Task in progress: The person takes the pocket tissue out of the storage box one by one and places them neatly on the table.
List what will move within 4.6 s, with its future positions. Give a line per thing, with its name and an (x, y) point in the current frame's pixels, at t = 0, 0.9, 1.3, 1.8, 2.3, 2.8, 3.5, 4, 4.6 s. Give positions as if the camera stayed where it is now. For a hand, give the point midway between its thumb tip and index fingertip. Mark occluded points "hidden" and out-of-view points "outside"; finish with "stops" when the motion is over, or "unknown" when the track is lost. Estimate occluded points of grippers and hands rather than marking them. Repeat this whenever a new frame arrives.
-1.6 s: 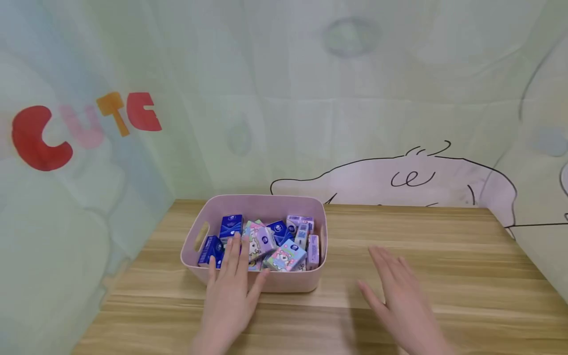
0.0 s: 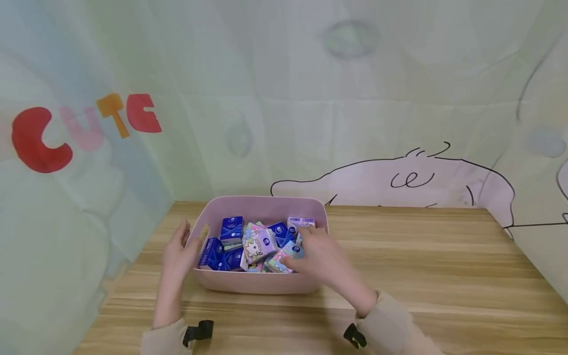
blue and pink cartoon tissue pack: (283, 257) (277, 259) (284, 248) (318, 212) (346, 209) (348, 228) (346, 237) stops
right hand: (280, 242) (271, 256) (271, 244) (304, 210) (332, 209) (333, 228) (332, 236) (330, 226) (303, 202)

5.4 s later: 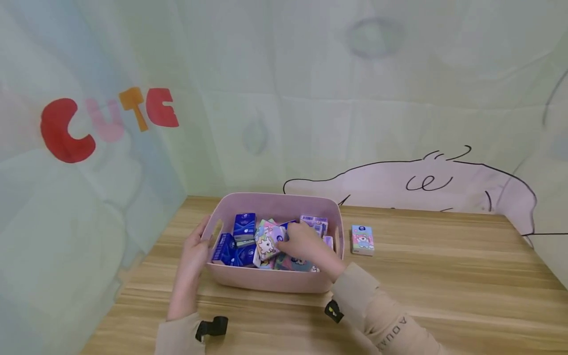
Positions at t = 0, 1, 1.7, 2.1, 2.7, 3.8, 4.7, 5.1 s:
purple tissue pack with white cartoon character: (272, 242) (277, 231) (334, 206) (367, 214) (389, 236) (385, 242) stops
right hand: (271, 245) (271, 219) (332, 198) (363, 205) (379, 223) (373, 230) (352, 203) (312, 196)

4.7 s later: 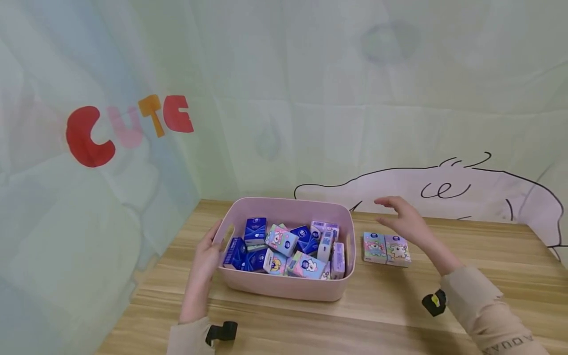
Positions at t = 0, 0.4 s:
right hand: (364, 209) (323, 201)

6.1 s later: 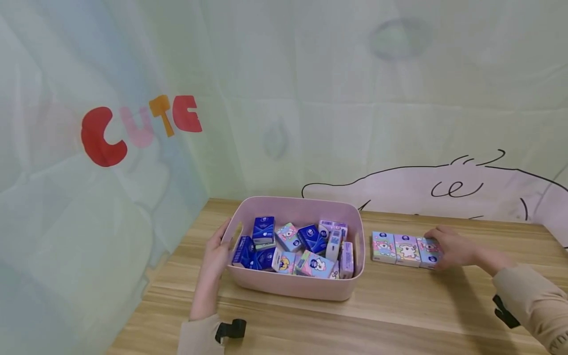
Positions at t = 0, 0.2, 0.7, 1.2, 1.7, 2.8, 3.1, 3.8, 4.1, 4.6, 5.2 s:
light blue tissue pack with white character: (334, 245) (334, 245) (334, 245) (334, 245) (334, 245) (333, 248) (334, 248) (337, 242) (343, 241) (371, 231) (420, 234)
right hand: (415, 253) (414, 252) (396, 230) (351, 211) (318, 225) (318, 246) (318, 247) (322, 243) (328, 237) (358, 232) (403, 233)

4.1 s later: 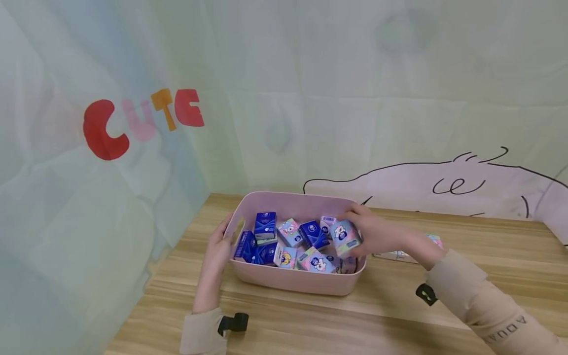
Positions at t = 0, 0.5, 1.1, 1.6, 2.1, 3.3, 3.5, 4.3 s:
light blue tissue pack with white character: (345, 238) (373, 228) (422, 231) (455, 240) (459, 248) (455, 252) stops
right hand: (330, 234) (360, 228) (405, 230) (436, 239) (443, 247) (437, 249) (436, 246) (394, 217)

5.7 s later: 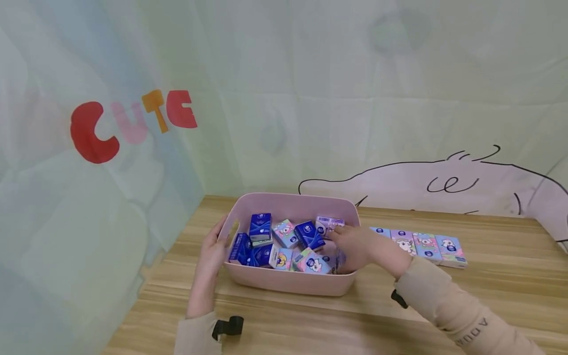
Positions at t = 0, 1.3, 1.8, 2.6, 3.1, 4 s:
purple tissue pack with red-haired character: (342, 257) (339, 258) (334, 242) (361, 223) (388, 240) (387, 266)
right hand: (321, 252) (324, 252) (320, 239) (354, 222) (379, 239) (378, 265)

